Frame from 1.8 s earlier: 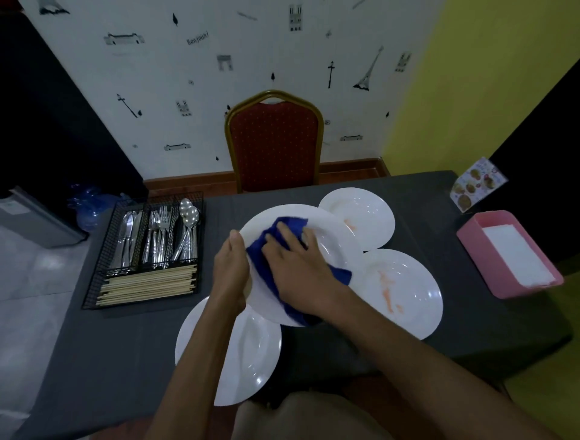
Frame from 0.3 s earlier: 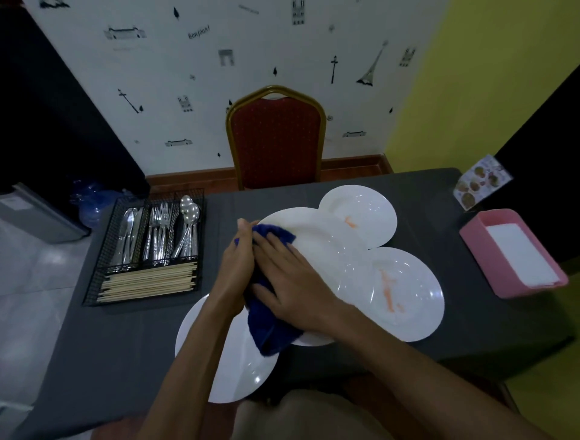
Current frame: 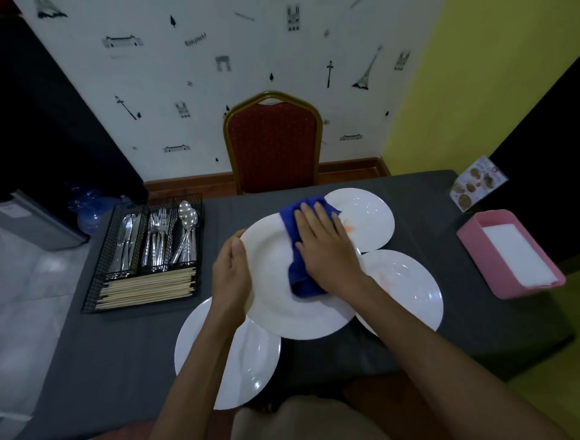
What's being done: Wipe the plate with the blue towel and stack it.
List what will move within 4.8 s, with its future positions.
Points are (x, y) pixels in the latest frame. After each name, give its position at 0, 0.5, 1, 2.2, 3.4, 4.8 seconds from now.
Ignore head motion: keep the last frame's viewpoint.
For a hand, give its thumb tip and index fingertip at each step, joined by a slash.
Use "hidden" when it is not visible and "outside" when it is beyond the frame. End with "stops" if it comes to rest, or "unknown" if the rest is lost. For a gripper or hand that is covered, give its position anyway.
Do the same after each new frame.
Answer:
blue towel: (304, 247) (279, 290) (269, 337) (279, 307) (333, 271) (324, 276)
white plate: (300, 275) (310, 275) (294, 267) (274, 250) (326, 272) (308, 258)
left hand: (235, 238)/(249, 230) (248, 233)/(261, 225) (227, 228)/(242, 231) (210, 210)/(219, 216) (267, 231)/(273, 232) (247, 221)/(261, 217)
right hand: (298, 241)/(301, 208) (269, 281)/(270, 242) (261, 316)/(259, 286) (286, 311)/(271, 294) (350, 253)/(347, 245) (328, 269)/(327, 254)

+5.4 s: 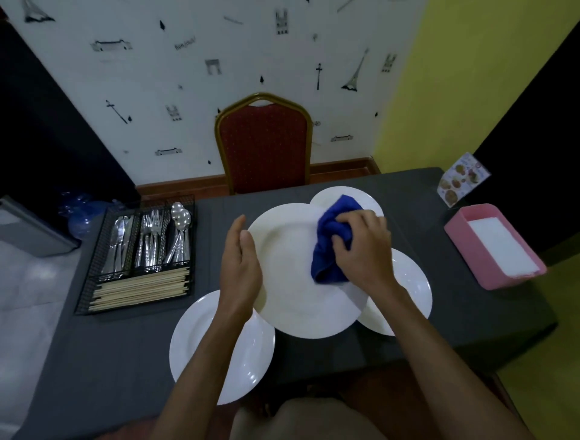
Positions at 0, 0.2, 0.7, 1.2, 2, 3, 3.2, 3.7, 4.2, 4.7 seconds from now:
blue towel: (332, 240) (323, 242) (312, 272) (315, 311) (256, 350) (246, 318) (298, 296) (247, 331) (247, 324) (241, 315)
white plate: (307, 270) (308, 277) (288, 309) (274, 296) (261, 317) (281, 335) (277, 332) (261, 305) (238, 305) (259, 305)
left hand: (242, 230)/(240, 212) (245, 228)/(260, 225) (249, 243)/(252, 263) (212, 272)/(218, 278) (227, 270)/(248, 292) (215, 267)/(248, 260) (216, 266)/(239, 259) (203, 266)/(215, 263) (186, 268)/(200, 261) (193, 270)/(209, 257)
right hand: (337, 237)/(339, 222) (321, 245)/(326, 219) (301, 261)/(313, 246) (321, 287)/(331, 288) (266, 328)/(275, 289) (253, 296)/(245, 278) (300, 269)/(291, 264) (247, 345)/(238, 303) (252, 306)/(251, 281) (245, 293)/(238, 271)

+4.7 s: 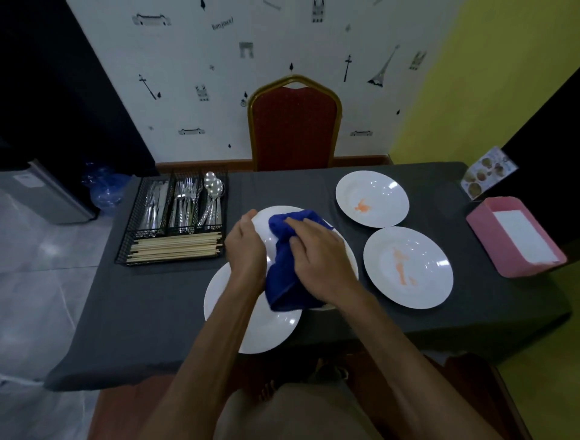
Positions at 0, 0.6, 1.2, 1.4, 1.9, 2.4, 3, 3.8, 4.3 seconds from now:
blue towel: (289, 261) (303, 259) (292, 252) (316, 268) (265, 268) (284, 238) (299, 265) (342, 261) (287, 282)
white plate: (301, 259) (285, 256) (294, 270) (270, 262) (266, 250) (283, 264) (262, 247) (295, 261) (301, 251)
left hand: (244, 220)/(257, 212) (233, 214)/(244, 206) (245, 222)/(260, 213) (220, 221)/(232, 211) (216, 214)/(225, 202) (232, 219)/(245, 210) (227, 221)/(227, 219) (244, 220)/(252, 212) (278, 199)/(278, 210)
right hand: (296, 240)/(287, 224) (314, 239)/(308, 230) (300, 229)/(290, 225) (323, 248)/(308, 241) (267, 275)/(254, 253) (293, 211)/(286, 215) (297, 261)/(299, 234) (342, 225)/(343, 251) (283, 264)/(287, 257)

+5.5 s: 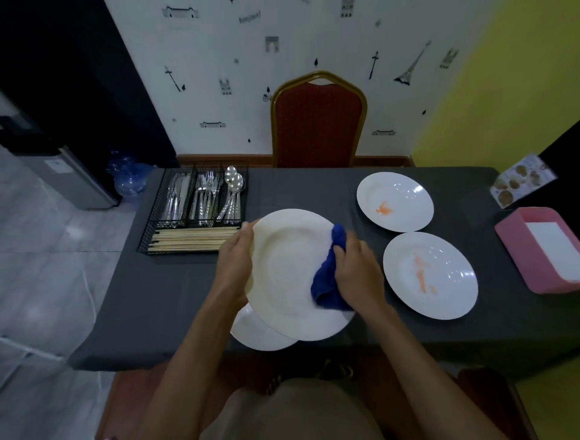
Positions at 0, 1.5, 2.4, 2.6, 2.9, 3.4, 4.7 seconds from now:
blue towel: (330, 272) (324, 287) (477, 306) (483, 302) (478, 275) (459, 257) (452, 274)
white plate: (300, 274) (272, 299) stops
white plate: (430, 275) (430, 275) (441, 271) (451, 270) (475, 272) (491, 273) (491, 249)
left hand: (248, 223)/(268, 222) (231, 274)/(235, 273) (402, 269)/(386, 263) (403, 270)/(395, 266) (408, 254)/(401, 241) (415, 229)/(418, 222) (402, 212)/(388, 201)
right hand: (339, 247)/(343, 242) (340, 260)/(339, 268) (504, 288)/(492, 302) (504, 277)/(497, 297) (492, 249)/(484, 248) (447, 256)/(444, 238) (447, 288)/(438, 262)

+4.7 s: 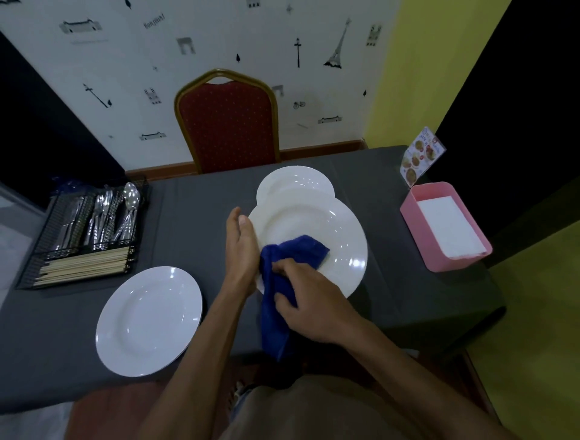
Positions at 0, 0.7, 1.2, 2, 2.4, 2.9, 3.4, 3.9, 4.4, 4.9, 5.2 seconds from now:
blue towel: (283, 277) (294, 241) (289, 282) (287, 255) (279, 291) (291, 273) (306, 262) (308, 248) (306, 210) (312, 233) (321, 241)
white plate: (307, 247) (324, 257) (314, 258) (313, 254) (293, 237) (279, 228) (275, 236) (282, 238) (306, 254) (307, 265) (302, 248)
left hand: (240, 216)/(236, 204) (258, 222)/(275, 227) (251, 219)/(263, 234) (257, 210)/(261, 206) (233, 202)/(222, 194) (213, 197)/(207, 195) (211, 201)/(202, 196) (215, 202)/(213, 198) (259, 210)/(243, 196) (267, 214)/(246, 182) (265, 207)/(234, 179)
right hand: (274, 292)/(271, 265) (287, 249)/(287, 227) (286, 278)/(274, 257) (276, 274)/(270, 245) (277, 286)/(276, 259) (291, 272)/(291, 272) (305, 262)/(299, 255) (307, 258)/(304, 235) (296, 215)/(298, 181) (289, 215)/(294, 198) (320, 216)/(339, 206)

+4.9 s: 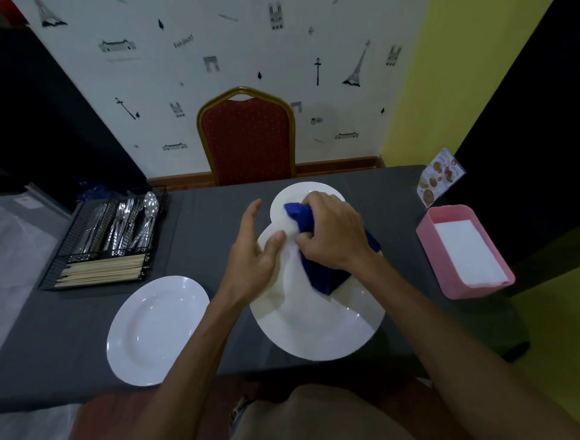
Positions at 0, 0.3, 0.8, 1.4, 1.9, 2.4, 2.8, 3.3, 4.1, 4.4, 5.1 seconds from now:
blue towel: (324, 254) (333, 261) (332, 254) (321, 251) (319, 264) (314, 249) (325, 265) (331, 276) (321, 290) (312, 270) (296, 270)
white plate: (317, 289) (313, 270) (299, 272) (300, 227) (298, 295) (285, 226) (296, 297) (303, 250) (289, 252) (309, 296) (312, 283)
left hand: (279, 233)/(261, 200) (278, 226)/(249, 196) (276, 222)/(274, 201) (248, 200)/(233, 177) (292, 227)/(301, 230) (218, 193)/(218, 178) (287, 224)/(296, 227) (243, 229)/(246, 225) (270, 246)/(276, 258) (289, 226)/(302, 258) (255, 238)/(267, 227)
right hand: (302, 234)/(308, 217) (333, 235)/(353, 227) (318, 234)/(328, 221) (328, 230)/(335, 225) (297, 249)/(303, 233) (318, 227)/(329, 226) (304, 246)/(310, 233) (337, 257)/(347, 247) (323, 270)/(318, 260) (306, 239)/(300, 215) (293, 277)/(280, 253)

